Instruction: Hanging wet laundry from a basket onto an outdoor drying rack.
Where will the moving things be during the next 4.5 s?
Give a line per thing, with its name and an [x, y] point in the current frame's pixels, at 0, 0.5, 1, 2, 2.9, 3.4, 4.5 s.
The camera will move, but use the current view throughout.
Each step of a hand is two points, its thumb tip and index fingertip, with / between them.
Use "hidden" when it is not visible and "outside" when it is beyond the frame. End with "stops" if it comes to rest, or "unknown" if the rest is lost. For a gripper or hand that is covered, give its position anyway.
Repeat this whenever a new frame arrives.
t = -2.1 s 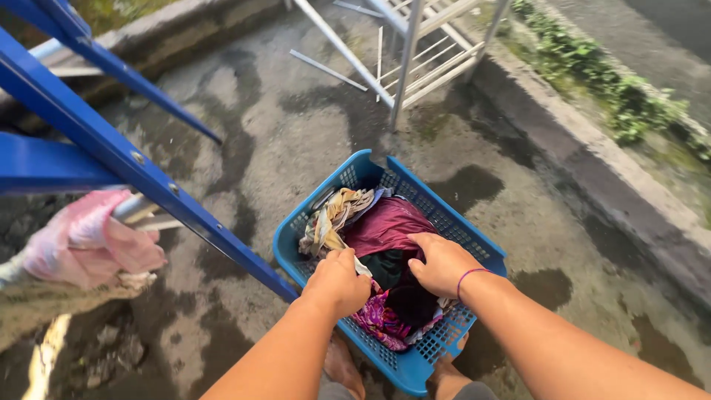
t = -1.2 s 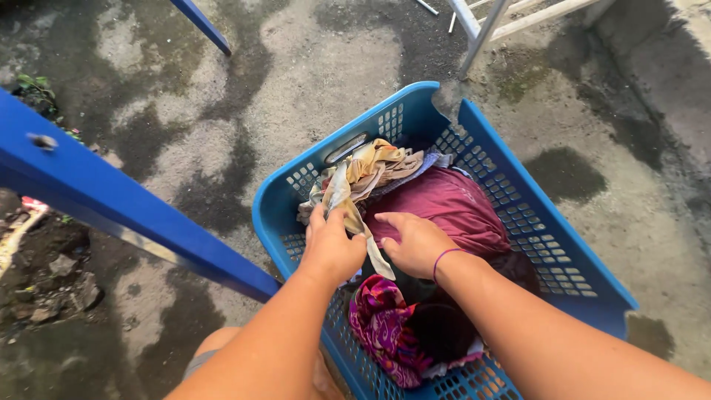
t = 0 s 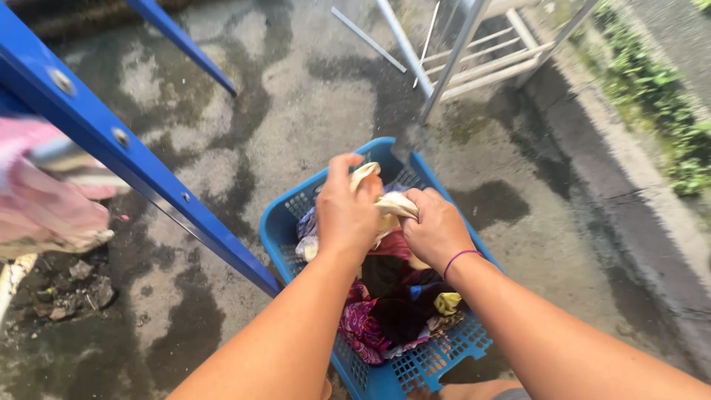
yellow dress with orange fruit print: [383, 206] [382, 252] [504, 204] [464, 177] [426, 86] [393, 108] [513, 131]
left hand: [373, 177]/[360, 159] [415, 171]/[438, 162] [468, 112]/[473, 123] outside outside unknown
right hand: [408, 216]/[401, 204] [426, 228]/[422, 191] [543, 23]/[484, 110] outside [662, 57]/[634, 133] outside outside

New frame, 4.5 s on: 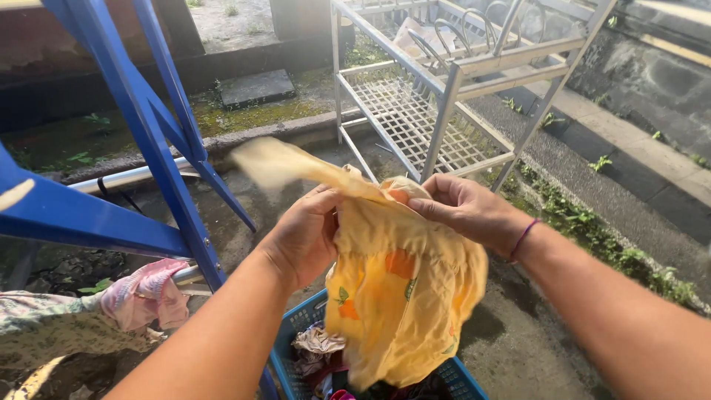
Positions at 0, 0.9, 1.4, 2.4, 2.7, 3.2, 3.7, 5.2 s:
yellow dress with orange fruit print: [398, 272] [429, 258] [375, 271] outside outside [302, 399] outside hidden
left hand: [355, 184]/[374, 182] [395, 197]/[400, 199] [335, 230]/[337, 212] [245, 276]/[262, 255] [185, 346]/[198, 317] outside/[155, 384] outside unknown
right hand: [416, 207]/[417, 207] [405, 169]/[417, 176] [457, 213]/[451, 200] [369, 326]/[354, 305] [375, 295]/[366, 253] [382, 242]/[365, 246] outside/[240, 367] unknown

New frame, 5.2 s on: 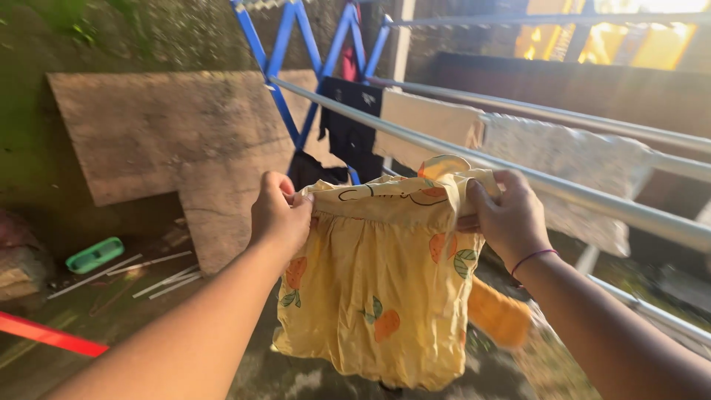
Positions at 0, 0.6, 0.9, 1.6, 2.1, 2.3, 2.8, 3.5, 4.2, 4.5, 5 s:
yellow dress with orange fruit print: [378, 278] [347, 185] [339, 168] [317, 148] [301, 134] [298, 127] [310, 127] [324, 142] [319, 152] [323, 154] [321, 146]
left hand: [309, 196]/[291, 194] [281, 148]/[286, 128] [284, 140]/[277, 107] [262, 119]/[253, 93] [255, 105]/[246, 81] [258, 97]/[247, 75] [275, 91]/[268, 69] [287, 99]/[286, 85] [290, 92]/[294, 99] [292, 92]/[291, 105] [295, 88]/[295, 95]
right hand: [472, 183]/[481, 180] [396, 118]/[386, 118] [359, 120]/[360, 108] [308, 103]/[307, 92] [292, 92]/[291, 82] [290, 88]/[289, 69] [302, 83]/[303, 69] [303, 96]/[309, 84] [295, 91]/[304, 106] [288, 109]/[307, 117] [299, 94]/[310, 107]

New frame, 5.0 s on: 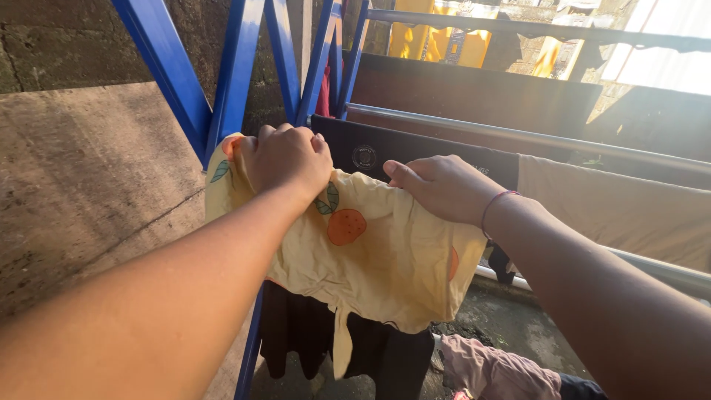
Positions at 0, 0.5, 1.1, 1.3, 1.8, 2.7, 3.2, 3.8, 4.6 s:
yellow dress with orange fruit print: [353, 244] [293, 227] [293, 227] [293, 227] hidden hidden hidden hidden hidden
left hand: [318, 136]/[308, 149] [430, 151]/[412, 177] outside outside unknown
right hand: [389, 165]/[396, 190] [477, 177]/[470, 205] outside outside unknown

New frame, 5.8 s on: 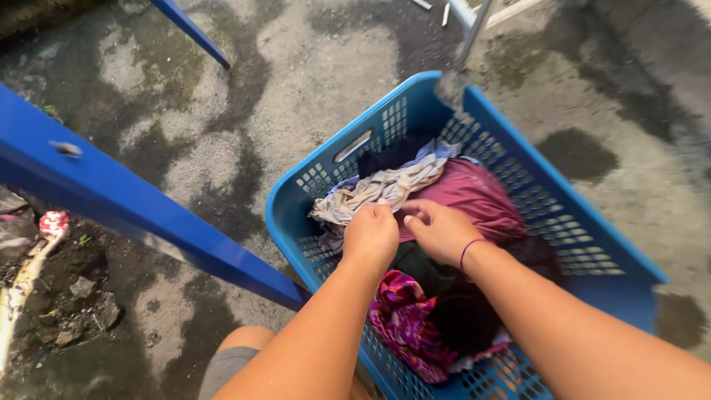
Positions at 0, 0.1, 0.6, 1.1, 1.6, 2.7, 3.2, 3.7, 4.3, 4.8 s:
pale peach bloomer shorts: [375, 190] [375, 190] [409, 170] [445, 150] [608, 107] hidden hidden hidden hidden hidden
left hand: [381, 200]/[383, 213] [377, 199]/[380, 211] [381, 198]/[379, 211] [378, 123]/[434, 161] [555, 204]/[602, 57] unknown
right hand: [408, 221]/[405, 208] [403, 215]/[404, 187] [396, 204]/[393, 193] [451, 209]/[432, 221] outside/[587, 83] unknown

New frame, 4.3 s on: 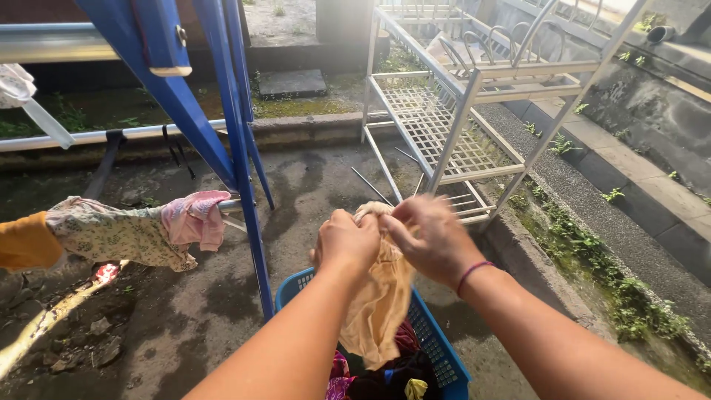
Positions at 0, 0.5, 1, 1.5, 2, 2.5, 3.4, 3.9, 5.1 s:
pale peach bloomer shorts: [378, 291] [396, 304] [388, 269] [380, 241] [382, 268] [382, 280] [394, 270] [400, 273] [377, 255]
left hand: [370, 215]/[354, 228] [406, 224]/[360, 220] [300, 247]/[297, 244] [300, 197]/[325, 202] [340, 225]/[364, 240] [338, 263]/[342, 277] [317, 245]/[329, 284] [348, 220]/[361, 239] [319, 247]/[342, 255]
right hand: [385, 223]/[394, 224] [402, 215]/[386, 225] [433, 200]/[421, 206] [445, 187]/[423, 216] [427, 197]/[405, 224] [435, 195]/[410, 223] [418, 200]/[402, 209] [419, 194]/[402, 210] [425, 181]/[396, 216]

